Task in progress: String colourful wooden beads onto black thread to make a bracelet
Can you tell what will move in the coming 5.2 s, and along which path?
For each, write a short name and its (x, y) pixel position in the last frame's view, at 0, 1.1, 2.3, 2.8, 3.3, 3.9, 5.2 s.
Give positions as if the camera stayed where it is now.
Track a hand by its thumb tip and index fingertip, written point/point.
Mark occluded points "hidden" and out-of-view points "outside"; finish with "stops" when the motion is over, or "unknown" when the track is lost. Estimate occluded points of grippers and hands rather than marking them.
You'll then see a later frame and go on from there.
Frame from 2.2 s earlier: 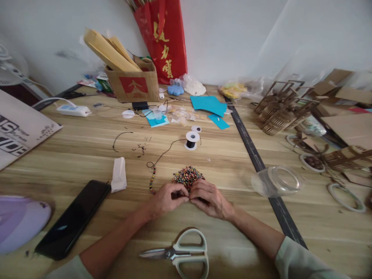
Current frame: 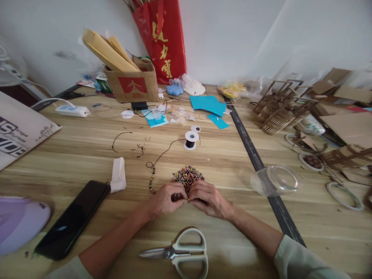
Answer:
black thread strung with colourful beads: (151, 184) (151, 183) (150, 183) (151, 183) (152, 178) (153, 172) (149, 181)
left hand: (185, 200)/(186, 204) (182, 189)/(183, 193) (187, 200)/(187, 203) (187, 199)/(187, 202) (182, 190)/(180, 189) stops
right hand: (190, 203)/(189, 204) (192, 204)/(190, 205) (192, 203)/(192, 204) (193, 201)/(190, 203) (196, 193)/(193, 195) (188, 199)/(185, 197) (188, 198)/(185, 198)

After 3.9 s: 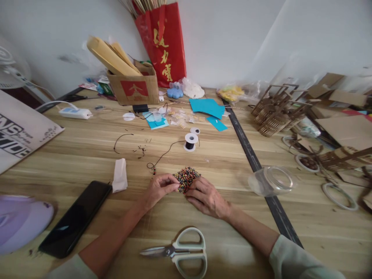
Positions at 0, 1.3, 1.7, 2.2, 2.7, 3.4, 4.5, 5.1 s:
black thread strung with colourful beads: (155, 172) (150, 181) (150, 183) stops
left hand: (182, 187)/(178, 187) (181, 189)/(179, 189) (182, 193)/(184, 197) stops

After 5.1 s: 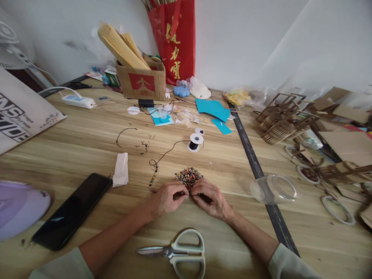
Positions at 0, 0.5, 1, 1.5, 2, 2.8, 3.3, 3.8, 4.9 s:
black thread strung with colourful beads: (152, 182) (152, 182) (151, 182) (151, 183) (151, 183) (151, 183) (151, 183) (152, 182) (157, 170)
left hand: (186, 196)/(188, 199) (186, 196)/(188, 199) (186, 196)/(189, 199) (186, 196)/(189, 199) (186, 196)/(188, 200) (188, 197)/(190, 201) (186, 197)/(191, 197) (189, 199)/(190, 200) (182, 189)/(179, 188)

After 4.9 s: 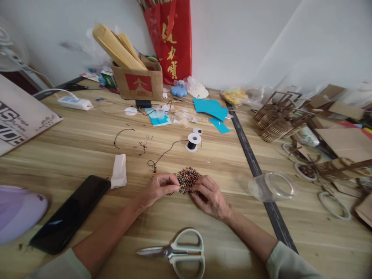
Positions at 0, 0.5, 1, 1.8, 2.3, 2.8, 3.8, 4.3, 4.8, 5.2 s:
black thread strung with colourful beads: (155, 170) (155, 171) (151, 180) stops
left hand: (181, 189)/(177, 188) (180, 185)/(176, 187) (184, 191)/(181, 191) (186, 196)/(186, 199) stops
right hand: (193, 193)/(190, 192) (192, 192)/(190, 193) (193, 196)/(189, 194) (192, 197)/(190, 197) stops

